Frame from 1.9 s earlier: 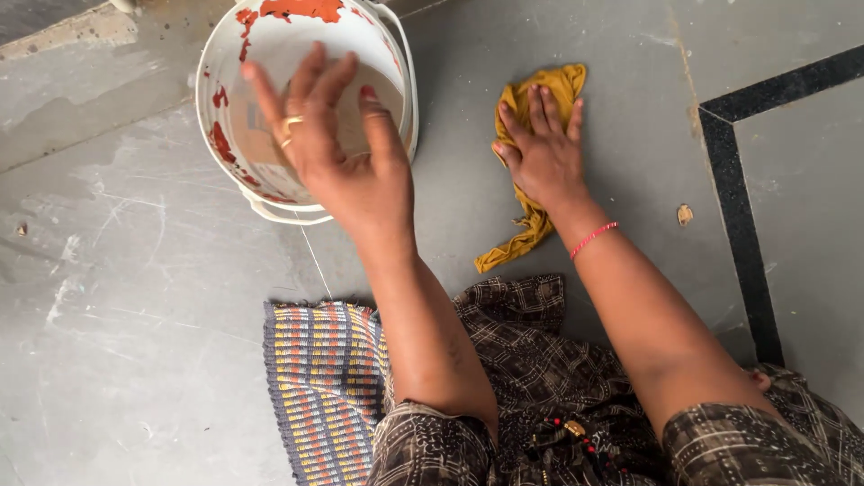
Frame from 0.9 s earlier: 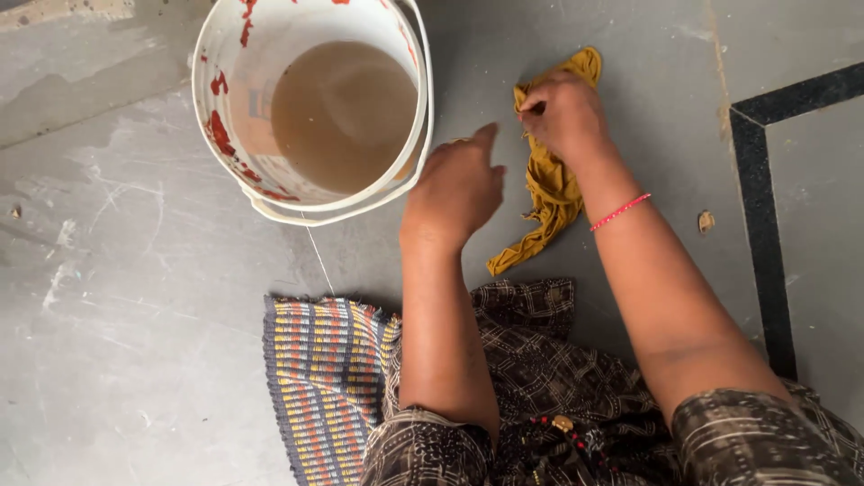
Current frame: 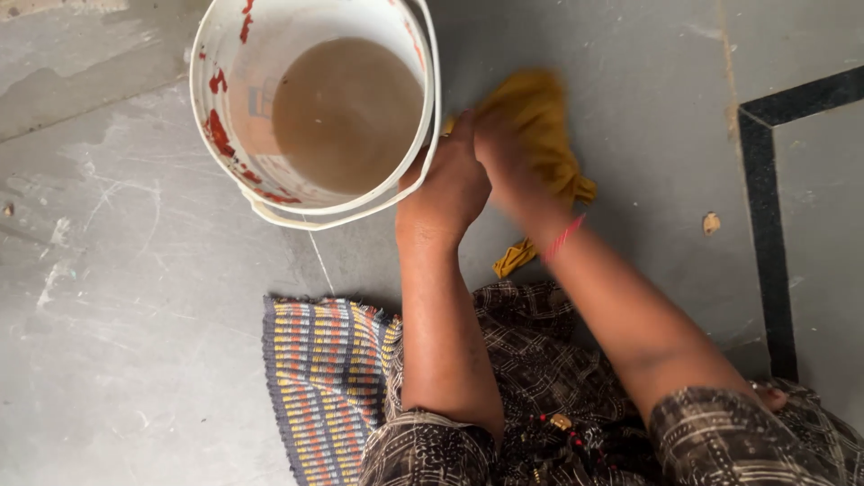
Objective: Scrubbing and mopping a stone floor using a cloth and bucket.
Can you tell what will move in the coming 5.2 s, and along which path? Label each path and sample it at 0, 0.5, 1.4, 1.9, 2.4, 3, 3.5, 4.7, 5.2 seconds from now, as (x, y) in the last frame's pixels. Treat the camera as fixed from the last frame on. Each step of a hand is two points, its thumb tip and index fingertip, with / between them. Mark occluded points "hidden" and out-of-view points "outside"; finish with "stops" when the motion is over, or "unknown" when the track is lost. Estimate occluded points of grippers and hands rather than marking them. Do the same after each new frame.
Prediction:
yellow cloth: (537, 149) (633, 65) (664, 265) (620, 268) (580, 273) (760, 478) outside outside outside
left hand: (463, 150)/(472, 110) (473, 173)/(482, 116) (635, 240)/(648, 189) (794, 398)/(804, 363) (773, 421)/(786, 376) (729, 391)/(752, 360) outside/(751, 482) outside outside
right hand: (467, 147)/(467, 143) (599, 58)/(619, 16) (592, 273)/(635, 222) (539, 287)/(586, 235) (538, 297)/(558, 263) (747, 449)/(780, 447) outside outside outside

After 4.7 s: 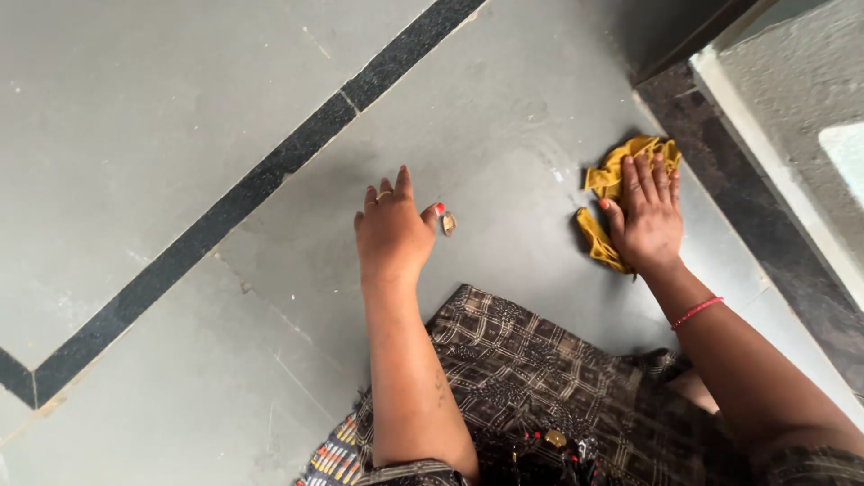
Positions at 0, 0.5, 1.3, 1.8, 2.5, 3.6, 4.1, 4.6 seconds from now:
yellow cloth: (628, 189) (470, 147) (448, 146) (556, 69) (462, 162) (488, 145) (389, 229) (360, 221)
left hand: (438, 208)/(399, 169) (451, 206)/(412, 162) (405, 156)/(381, 140) (428, 199)/(401, 166) (454, 197)/(411, 154) (504, 182)/(468, 129) (348, 286)/(300, 265) (339, 459)/(287, 463)
right hand: (600, 198)/(624, 155) (434, 197)/(446, 133) (453, 184)/(469, 125) outside (458, 210)/(446, 168) (460, 227)/(452, 172) (385, 288)/(361, 244) (371, 288)/(336, 260)

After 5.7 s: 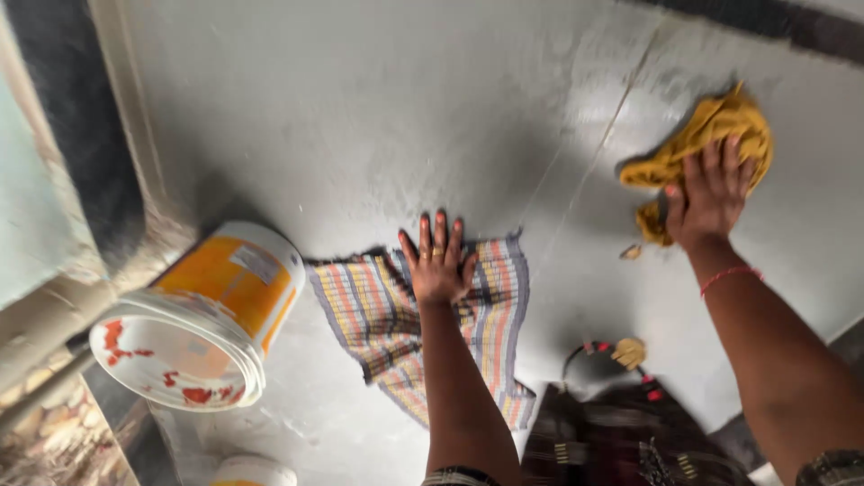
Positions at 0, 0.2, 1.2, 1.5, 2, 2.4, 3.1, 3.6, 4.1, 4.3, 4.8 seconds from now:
yellow cloth: (709, 149) (713, 160) (571, 216) (526, 302) (549, 291) (556, 178) (370, 253) (715, 260) (718, 342) (583, 265) (389, 348)
striped woven mat: (425, 321) (427, 322) (432, 328) (424, 337) (425, 344) (423, 348) (400, 325) (415, 339) (421, 354) (421, 368) (401, 407)
left hand: (474, 250)/(460, 216) (479, 252)/(459, 221) (491, 317)/(474, 278) (451, 339)/(461, 319) (480, 310)/(458, 284) (464, 333)/(439, 297) (455, 316)/(442, 286) (456, 320)/(441, 293) (459, 344)/(451, 313) (451, 428)/(482, 392) (450, 458)/(459, 452)
right hand: (674, 180)/(689, 157) (677, 183)/(688, 159) (529, 253)/(531, 223) (506, 337)/(498, 322) (610, 287)/(590, 268) (543, 180)/(596, 158) (381, 270)/(380, 234) (731, 284)/(774, 281) (684, 324)/(722, 330) (549, 284)/(579, 265) (422, 370)/(405, 355)

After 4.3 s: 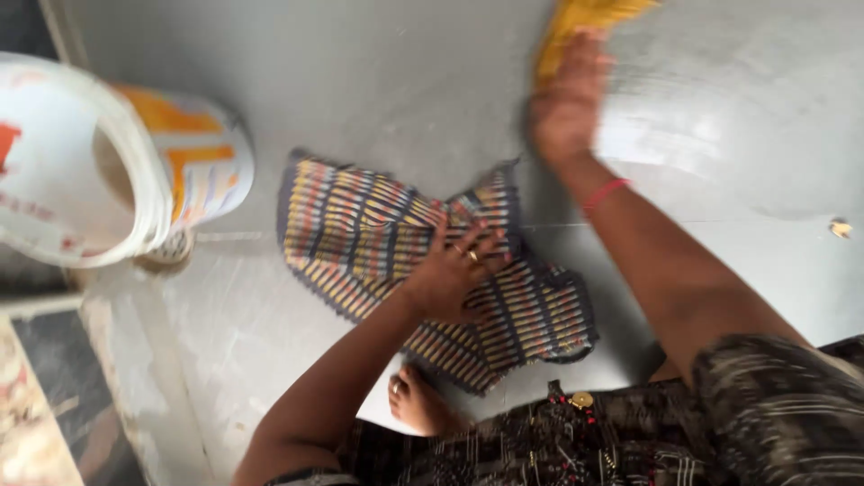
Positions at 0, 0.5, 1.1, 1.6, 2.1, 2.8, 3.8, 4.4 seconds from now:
yellow cloth: (578, 34) (377, 227) (645, 143) (675, 83) outside (633, 156) (490, 195) (416, 193)
white plastic paint bucket: (115, 159) (115, 159) (115, 159) (115, 159) (115, 159) (115, 159) (115, 159) (201, 271)
striped woven mat: (432, 270) (411, 310) (379, 4) stops
left hand: (483, 320)/(511, 255) (487, 345)/(498, 336) (526, 165)/(508, 110) (527, 178)/(505, 129) (515, 178)/(500, 136) (516, 171)/(512, 134) (135, 256)/(80, 205) (243, 345)/(239, 348)
right hand: (550, 90)/(574, 39) (426, 252)/(400, 236) (620, 185)/(613, 148) (641, 90)/(652, 46) outside (573, 153)/(607, 117) (469, 272)/(442, 217) (387, 256)/(356, 215)

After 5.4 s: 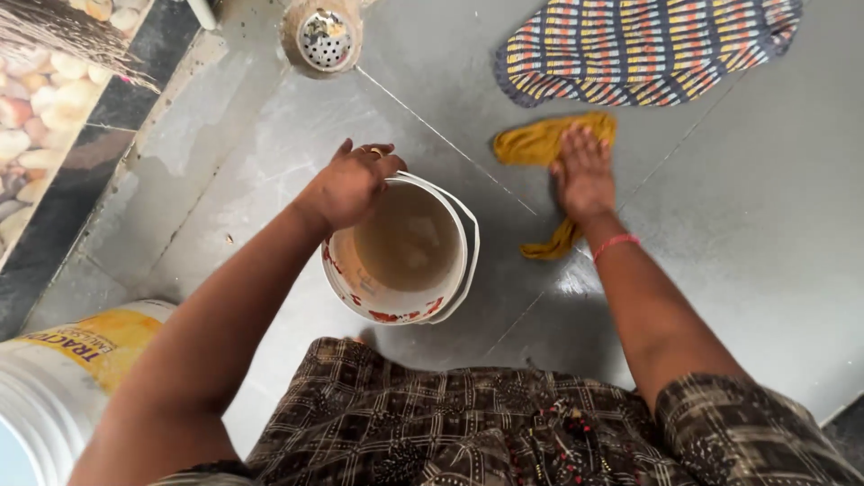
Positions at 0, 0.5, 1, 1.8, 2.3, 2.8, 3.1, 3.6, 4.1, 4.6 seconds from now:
yellow cloth: (556, 159) (537, 224) (540, 220) (591, 274) (675, 384) (689, 442) (697, 477) (595, 398) outside (585, 459)
white plastic paint bucket: (400, 250) (427, 275) (528, 291) (489, 298) (517, 348) (523, 357) (522, 351) (527, 361) (518, 347) (540, 442)
left hand: (380, 195)/(398, 173) (384, 221)/(403, 190) (525, 276)/(564, 275) (526, 248)/(564, 270) (557, 303)/(595, 328) (563, 317)/(596, 339) (556, 311)/(602, 338) (551, 322)/(602, 342) (527, 297)/(583, 297) (536, 408)/(611, 430)
right hand: (553, 166)/(565, 132) (530, 265)/(529, 233) (533, 261)/(536, 233) (585, 296)/(613, 276) (697, 389)/(724, 386) unknown

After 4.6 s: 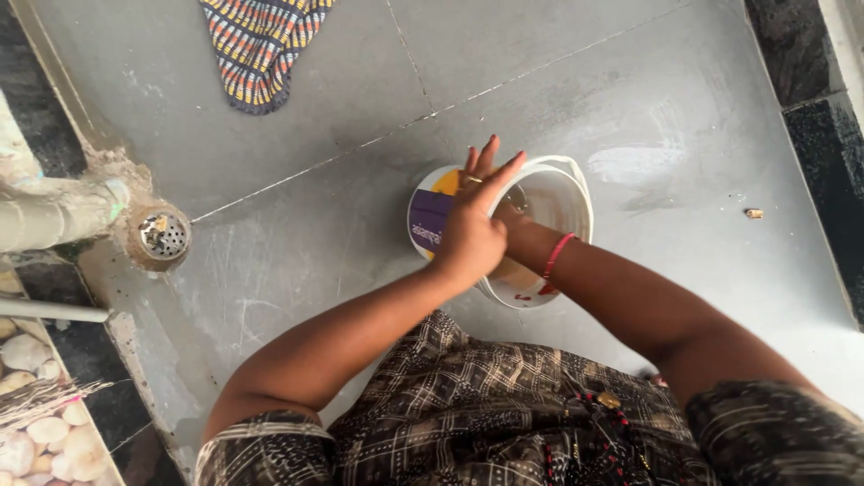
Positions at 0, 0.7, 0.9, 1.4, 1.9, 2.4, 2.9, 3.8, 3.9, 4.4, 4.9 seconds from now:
yellow cloth: (537, 193) (519, 218) (515, 217) (504, 215) (500, 219) (496, 223) (508, 212) (481, 211) (491, 213) (471, 199) (499, 185)
white plastic paint bucket: (506, 227) (492, 221) (496, 222) (489, 218) (492, 221) (478, 211) (482, 217) (460, 194) stops
left hand: (490, 215)/(521, 155) (536, 212)/(512, 145) (551, 219)/(541, 154) (492, 172)/(469, 105) (528, 200)/(511, 131) (502, 247)/(491, 157) (488, 227)/(495, 154) (478, 227)/(471, 172) (479, 241)/(479, 177) (466, 220)/(484, 156) (511, 223)/(519, 161)
right hand: (484, 232)/(474, 219) (531, 248)/(516, 228) (505, 244)/(493, 225) (517, 215)/(525, 215) (516, 233)/(506, 231) (507, 228)/(491, 213) (553, 263)/(532, 208) (507, 238)/(508, 219) (516, 245)/(518, 218) (505, 216)/(499, 172) (522, 203)/(466, 185)

